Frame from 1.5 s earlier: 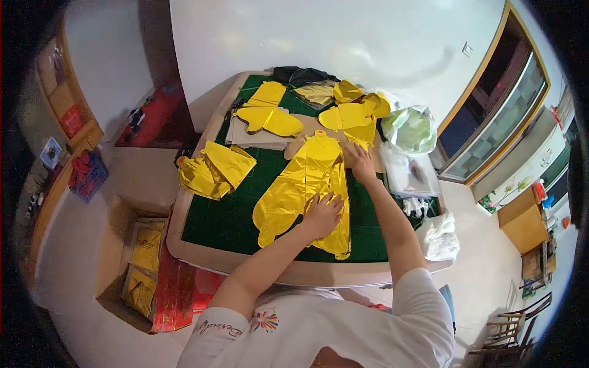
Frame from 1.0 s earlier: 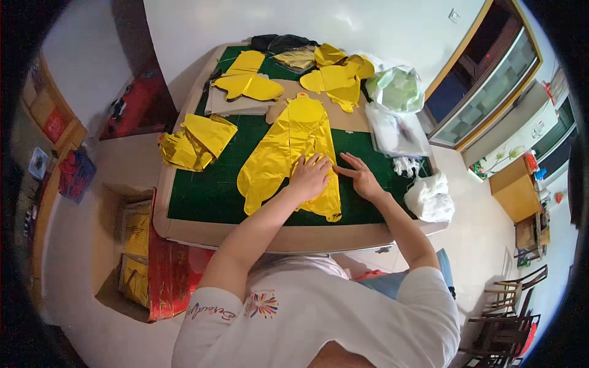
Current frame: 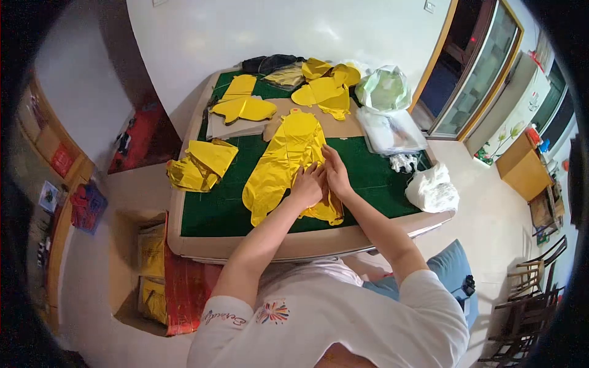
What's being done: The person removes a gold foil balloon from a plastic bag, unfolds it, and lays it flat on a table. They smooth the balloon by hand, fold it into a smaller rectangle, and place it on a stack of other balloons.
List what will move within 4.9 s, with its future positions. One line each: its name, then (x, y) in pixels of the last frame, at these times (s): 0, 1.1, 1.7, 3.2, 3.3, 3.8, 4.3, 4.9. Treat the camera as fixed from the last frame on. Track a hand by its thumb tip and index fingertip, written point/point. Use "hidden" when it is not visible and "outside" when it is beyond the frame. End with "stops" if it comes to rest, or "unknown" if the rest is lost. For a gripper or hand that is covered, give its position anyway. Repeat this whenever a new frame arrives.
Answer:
left hand: (325, 184)/(325, 169) (280, 146)/(262, 143) (283, 138)/(271, 134) (279, 140)/(266, 154) (286, 150)/(266, 153) (311, 151)/(307, 148) (276, 162)/(277, 149) (289, 158)/(286, 148)
right hand: (327, 161)/(323, 146) (312, 175)/(310, 168) (313, 175)/(311, 168) (312, 176)/(310, 168) (312, 175)/(310, 167) (311, 175)/(309, 167) (313, 176)/(310, 167) (314, 179)/(317, 160)

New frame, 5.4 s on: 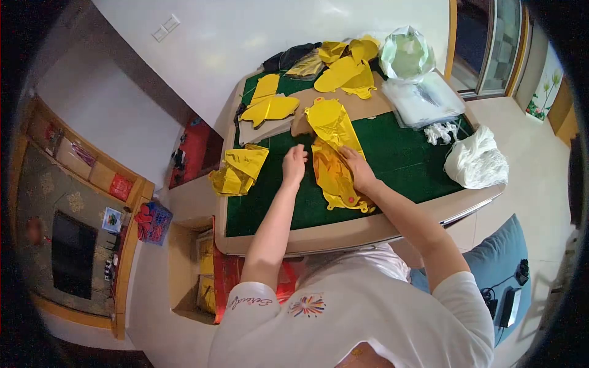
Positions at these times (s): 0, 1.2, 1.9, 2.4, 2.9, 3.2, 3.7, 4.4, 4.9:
left hand: (301, 145)/(303, 148) (320, 137)/(299, 125) (313, 151)/(304, 144) (303, 145)/(304, 138) (327, 159)/(320, 144) (328, 162)/(324, 148) (329, 163)/(324, 149) (304, 130)/(303, 125) (305, 114)/(306, 113)

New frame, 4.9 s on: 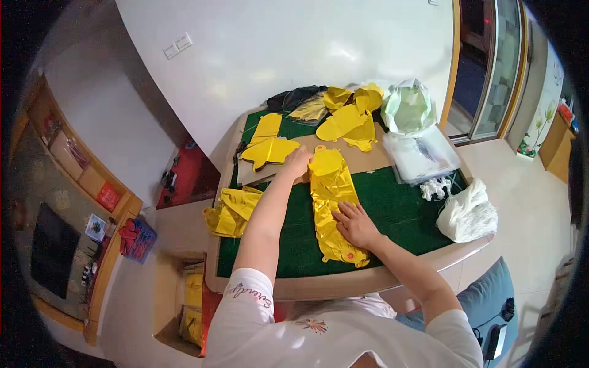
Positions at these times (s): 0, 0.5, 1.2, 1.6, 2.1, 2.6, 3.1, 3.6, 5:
left hand: (306, 162)/(307, 161) (311, 168)/(313, 166) (314, 166)/(314, 162) (313, 167)/(313, 165) (313, 165)/(316, 162) (304, 194)/(304, 195) (311, 174)/(307, 181) (306, 169)/(302, 170) (319, 236)/(314, 226)

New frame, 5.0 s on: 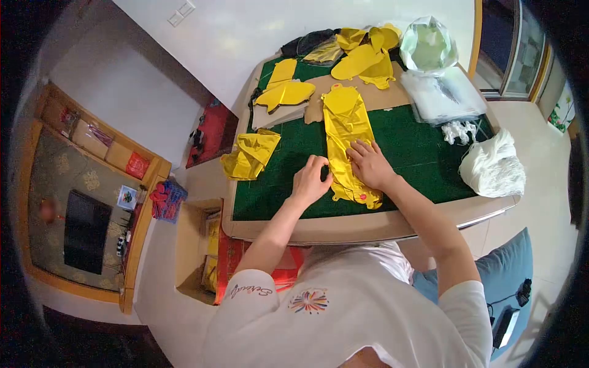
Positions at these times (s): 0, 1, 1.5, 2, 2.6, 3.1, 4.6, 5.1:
left hand: (330, 175)/(325, 163) (328, 143)/(327, 146) (328, 138)/(326, 144) (328, 126)/(326, 130) (329, 131)/(326, 139) (325, 126)/(324, 130) (321, 143)/(319, 133) (327, 150)/(326, 138)

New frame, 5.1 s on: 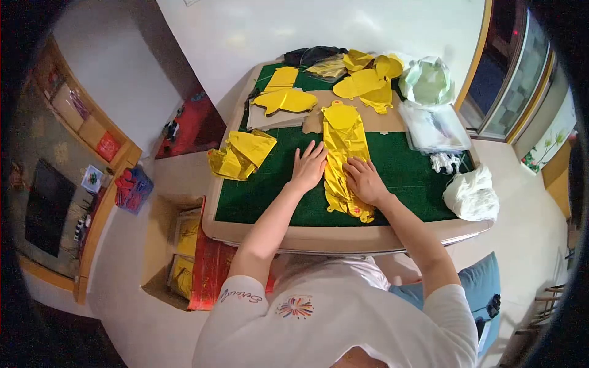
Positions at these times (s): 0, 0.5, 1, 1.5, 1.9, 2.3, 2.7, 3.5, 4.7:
left hand: (326, 162)/(325, 150) (327, 161)/(325, 148) (328, 142)/(326, 131) (329, 131)/(326, 120) (326, 155)/(326, 144) (324, 186)/(326, 175) (316, 182)/(322, 175) (326, 178)/(333, 170) (323, 189)/(334, 180)
right hand: (349, 179)/(347, 164) (349, 179)/(347, 164) (348, 180)/(346, 166) (349, 177)/(346, 163) (349, 178)/(345, 163) (348, 180)/(345, 165) (348, 179)/(346, 165) (349, 179)/(347, 165) (380, 193)/(352, 184)

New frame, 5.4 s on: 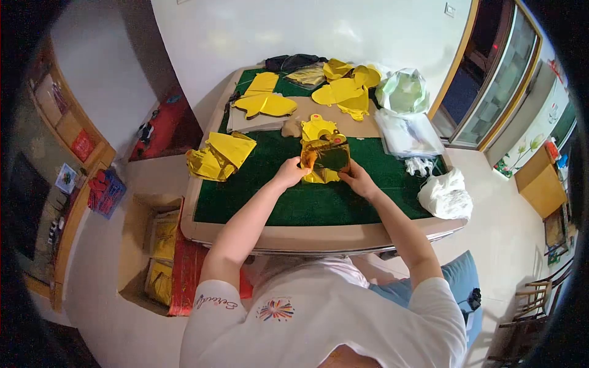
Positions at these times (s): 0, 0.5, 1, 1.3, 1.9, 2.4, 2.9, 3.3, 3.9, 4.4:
right hand: (339, 174)/(338, 162) (344, 171)/(350, 152) (330, 170)/(332, 156) (334, 167)/(337, 155) (341, 153)/(345, 156) (345, 154)/(347, 154) (329, 163)/(332, 150) stops

